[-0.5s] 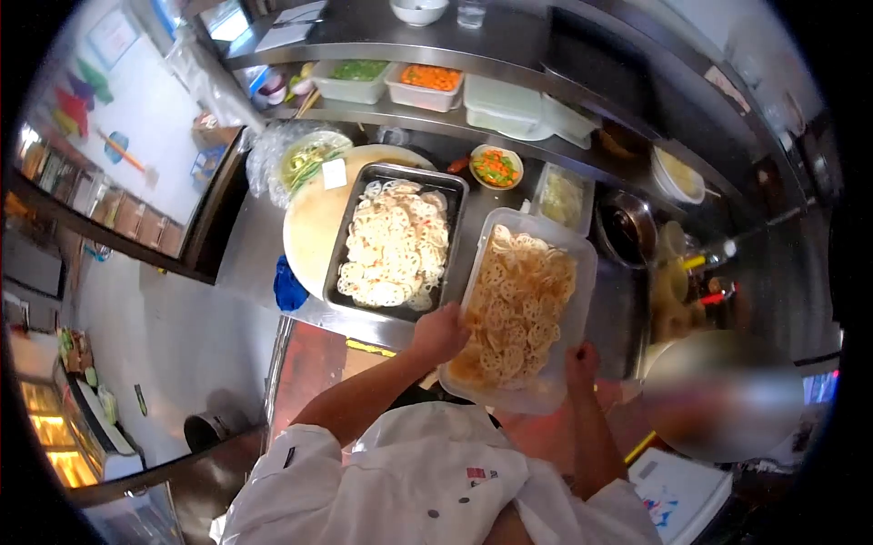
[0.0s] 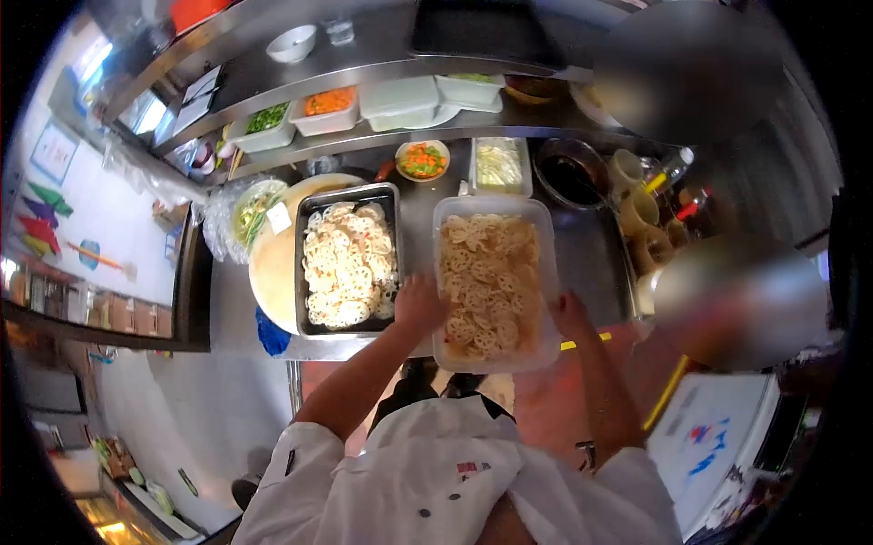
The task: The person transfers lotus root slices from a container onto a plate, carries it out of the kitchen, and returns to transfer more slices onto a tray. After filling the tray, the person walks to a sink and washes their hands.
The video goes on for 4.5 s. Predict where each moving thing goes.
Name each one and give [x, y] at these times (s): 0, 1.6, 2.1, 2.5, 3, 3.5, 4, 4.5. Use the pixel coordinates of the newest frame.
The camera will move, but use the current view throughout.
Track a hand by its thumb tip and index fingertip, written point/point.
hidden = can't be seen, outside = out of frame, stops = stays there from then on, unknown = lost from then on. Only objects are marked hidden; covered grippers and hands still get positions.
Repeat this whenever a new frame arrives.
clear plastic container of lotus root slices: [494, 283] [535, 375] hidden hidden hidden hidden hidden hidden
left hand: [448, 293]/[429, 275] [510, 468]/[512, 464] outside outside outside outside outside outside
right hand: [552, 304]/[561, 300] outside outside outside outside outside outside outside

